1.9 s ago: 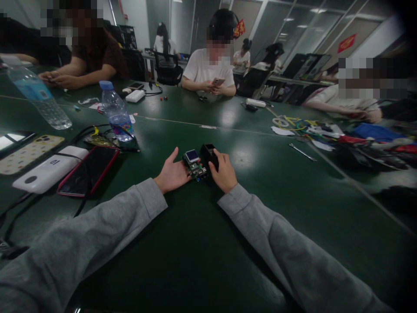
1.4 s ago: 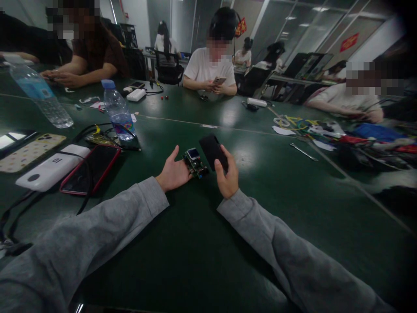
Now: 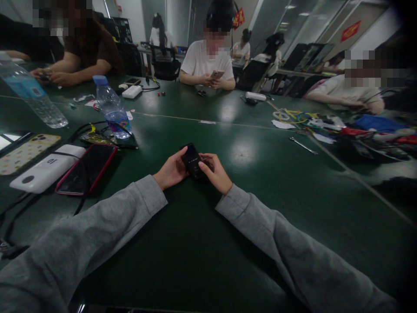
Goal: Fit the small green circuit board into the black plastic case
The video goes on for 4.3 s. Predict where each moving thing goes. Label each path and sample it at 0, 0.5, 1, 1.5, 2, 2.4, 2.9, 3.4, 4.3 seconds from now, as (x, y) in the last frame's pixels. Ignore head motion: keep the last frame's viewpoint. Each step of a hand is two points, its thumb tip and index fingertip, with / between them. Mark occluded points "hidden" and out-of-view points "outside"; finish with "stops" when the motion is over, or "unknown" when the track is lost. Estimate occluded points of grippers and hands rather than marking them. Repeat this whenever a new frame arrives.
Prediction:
black plastic case: (194, 161) (194, 162) (197, 163) (201, 159) stops
left hand: (188, 148)/(198, 150) (191, 150)/(200, 150) (193, 151)/(201, 152) (194, 151)/(201, 157) stops
right hand: (199, 163)/(201, 156) (200, 166)/(203, 156) (202, 165)/(209, 160) (206, 159)/(212, 158) (208, 157)/(213, 156) (208, 157)/(211, 155) (201, 164)/(205, 149) stops

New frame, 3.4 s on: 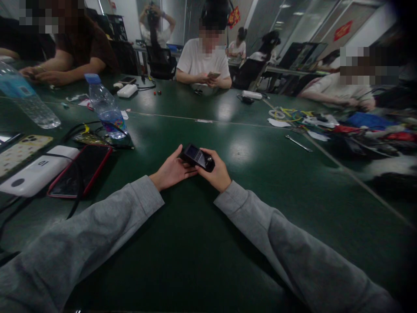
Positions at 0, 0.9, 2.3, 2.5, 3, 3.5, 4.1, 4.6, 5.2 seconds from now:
small green circuit board with screen: hidden hidden (192, 156) (194, 157) (196, 157) (196, 158) (193, 162) (184, 184) (183, 190)
black plastic case: (198, 157) (198, 158) (214, 149) (219, 142) (215, 147) (212, 150) (214, 155) (217, 174) (213, 177)
left hand: (182, 146)/(197, 155) (184, 150)/(197, 155) (183, 153)/(194, 155) (183, 152)/(196, 155) (182, 149)/(195, 156) (181, 150)/(195, 156) (177, 154)/(193, 161) (169, 180)/(184, 182) (169, 185)/(184, 187)
right hand: (198, 167)/(200, 150) (198, 167)/(200, 151) (208, 159)/(220, 140) (215, 151)/(228, 133) (214, 154)/(220, 141) (211, 155)/(217, 142) (214, 162)/(219, 147) (218, 183)/(222, 165) (213, 186)/(217, 168)

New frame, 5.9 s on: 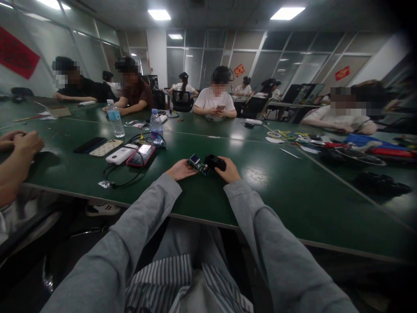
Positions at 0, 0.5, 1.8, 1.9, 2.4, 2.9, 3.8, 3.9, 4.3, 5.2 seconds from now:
black plastic case: (215, 163) (205, 158) (199, 164) (201, 161) (199, 164) (201, 164) stops
left hand: (190, 161)/(197, 161) (189, 160)/(192, 160) (188, 153)/(194, 160) (188, 153)/(194, 160) (193, 158)/(195, 159) (195, 158)/(197, 158) (203, 166)/(199, 157) (204, 168)/(199, 157) (204, 167)/(199, 158) (199, 156)/(197, 160)
right hand: (215, 167)/(218, 157) (204, 163)/(208, 152) (200, 169)/(203, 159) (200, 168)/(204, 157) (200, 167)/(205, 158) (204, 164)/(208, 161) (206, 164)/(213, 163) stops

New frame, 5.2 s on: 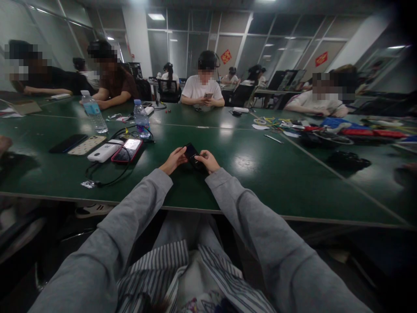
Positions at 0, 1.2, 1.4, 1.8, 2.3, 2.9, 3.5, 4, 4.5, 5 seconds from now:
black plastic case: (192, 156) (192, 157) (192, 157) (191, 156) (205, 144) (206, 149) stops
left hand: (187, 147)/(185, 151) (180, 147)/(185, 151) (180, 147)/(185, 151) (179, 147)/(184, 151) (178, 146)/(185, 151) (178, 147)/(185, 151) (182, 149)/(187, 152) (180, 146)/(187, 151) (177, 149)/(181, 155) (183, 165)/(187, 156)
right hand: (195, 156)/(202, 154) (194, 156)/(198, 154) (194, 156)/(197, 154) (190, 161)/(196, 151) (204, 148)/(211, 138) (205, 152)/(210, 145) stops

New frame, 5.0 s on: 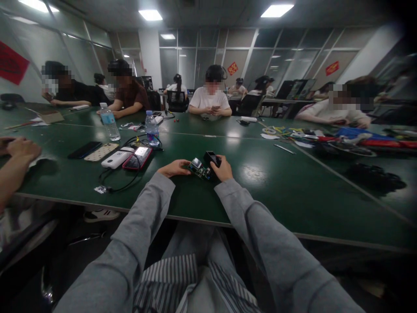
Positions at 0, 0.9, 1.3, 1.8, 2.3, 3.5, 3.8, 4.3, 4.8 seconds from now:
small green circuit board with screen: (200, 169) (197, 167) (196, 165) (197, 164) (195, 163) (194, 161) (192, 161) (192, 161) (187, 161)
black plastic case: (212, 160) (212, 160) (210, 161) (211, 162) (210, 162) (210, 161) (209, 161) (208, 155) (195, 157)
left hand: (190, 174)/(195, 164) (188, 175)/(192, 165) (189, 167)/(191, 160) (188, 165)/(190, 167) (189, 163)/(191, 161) (185, 155)/(191, 156) (184, 157)/(190, 156) stops
right hand: (211, 162)/(216, 156) (211, 163)/(215, 156) (210, 164)/(215, 156) (210, 165)/(214, 157) (210, 165)/(214, 157) (209, 165)/(213, 157) (209, 165)/(213, 157) (208, 158)/(212, 150) (195, 161)/(198, 152)

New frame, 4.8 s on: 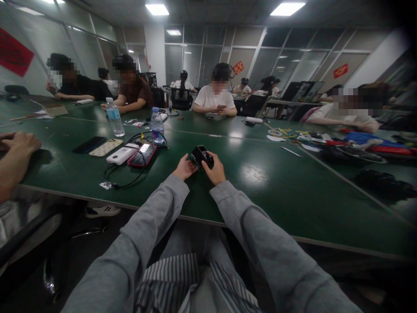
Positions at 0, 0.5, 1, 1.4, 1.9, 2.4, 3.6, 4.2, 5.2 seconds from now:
black plastic case: (203, 157) (198, 162) (203, 162) (204, 162) (204, 160) (205, 160) (203, 162) (225, 149) (221, 159)
left hand: (188, 154)/(195, 158) (192, 152)/(197, 156) (200, 157)/(200, 157) (201, 156)/(201, 158) (207, 162)/(203, 158) (206, 162)/(203, 157) (196, 153)/(201, 158) (192, 151)/(201, 157) (187, 155)/(201, 158)
right hand: (203, 161)/(206, 152) (197, 168)/(201, 155) (206, 159)/(207, 158) (204, 161)/(208, 158) (207, 160)/(210, 157) (207, 160)/(209, 158) (203, 163)/(206, 156) (223, 154)/(231, 146) (221, 160)/(228, 154)

